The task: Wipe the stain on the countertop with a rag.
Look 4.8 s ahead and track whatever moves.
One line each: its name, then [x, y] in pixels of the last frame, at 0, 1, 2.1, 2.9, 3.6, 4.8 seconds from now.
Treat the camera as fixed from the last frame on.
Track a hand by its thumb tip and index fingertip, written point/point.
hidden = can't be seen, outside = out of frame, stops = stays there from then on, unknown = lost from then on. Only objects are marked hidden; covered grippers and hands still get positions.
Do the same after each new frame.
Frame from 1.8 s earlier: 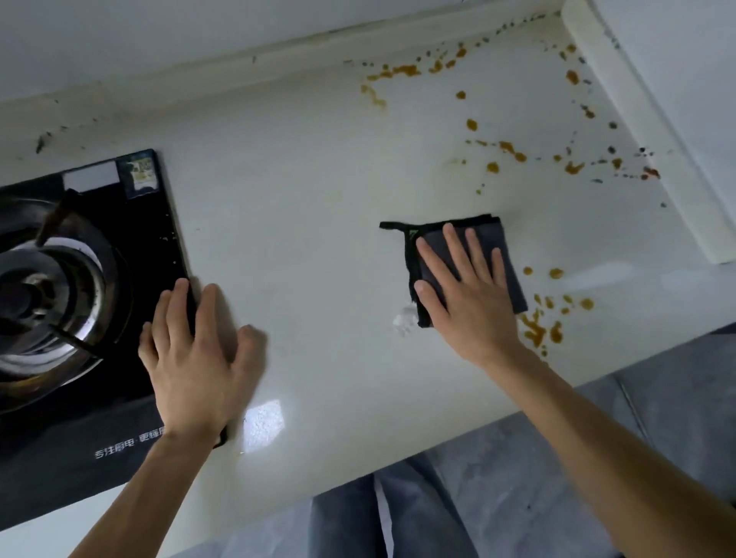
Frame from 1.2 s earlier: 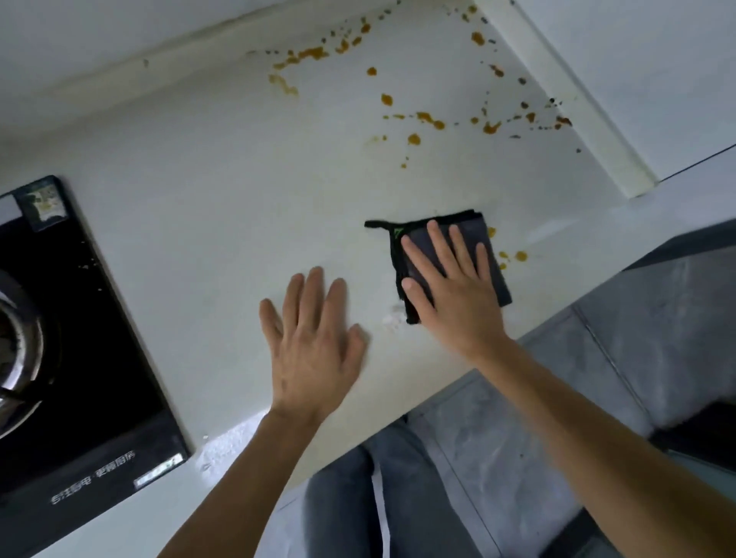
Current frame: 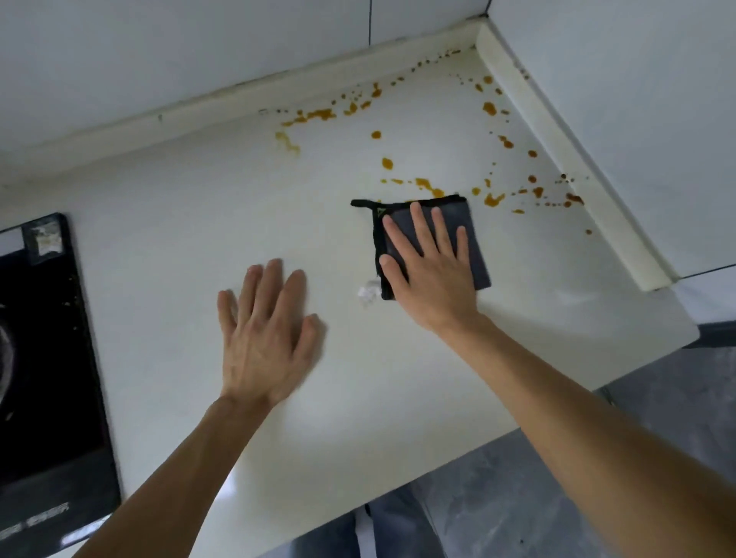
dark gray rag: [429, 246] [374, 248] [353, 242] [332, 135] [400, 112] [412, 249]
left hand: [307, 320]/[295, 292] [309, 312]/[290, 276] [308, 320]/[290, 278] [292, 289]/[265, 251] [295, 291]/[269, 251] [292, 295]/[268, 257]
right hand: [389, 258]/[394, 220] [350, 243]/[353, 209] [338, 288]/[355, 271] [301, 148]/[302, 116] [365, 118]/[379, 90] [383, 269]/[383, 228]

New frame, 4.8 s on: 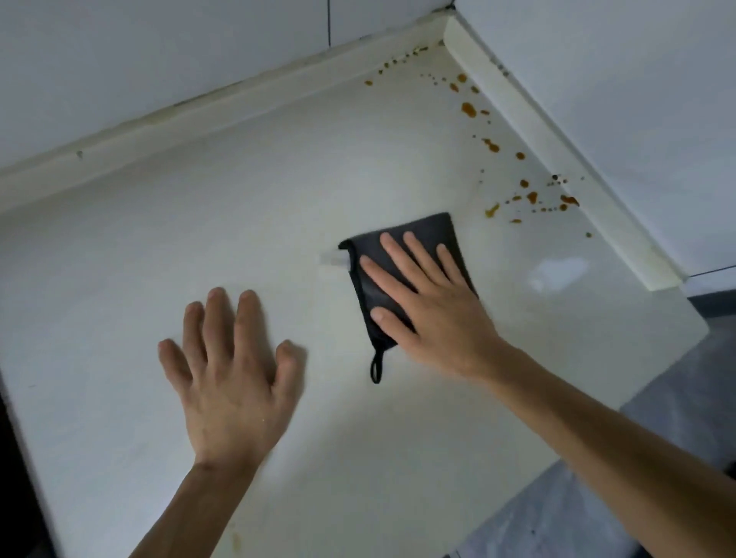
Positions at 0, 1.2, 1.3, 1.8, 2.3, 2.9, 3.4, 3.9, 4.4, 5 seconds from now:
dark gray rag: [412, 280] [394, 122] [416, 96] [405, 90] [450, 125] [461, 116] [479, 166] [503, 211] [537, 215] [561, 267]
left hand: [279, 352]/[244, 310] [376, 235]/[347, 207] [376, 236]/[346, 205] [375, 236]/[343, 204] [376, 235]/[344, 205] [376, 237]/[345, 204] [379, 235]/[348, 205] [381, 237]/[358, 211] [384, 240]/[365, 217] [491, 323]/[464, 283]
right hand: [382, 307]/[376, 258] [376, 147]/[360, 110] [398, 114]/[387, 81] [393, 117]/[373, 83] [425, 147]/[422, 103] [437, 143]/[432, 97] [454, 193]/[450, 143] [482, 242]/[476, 190] [509, 241]/[509, 192] [527, 293]/[532, 241]

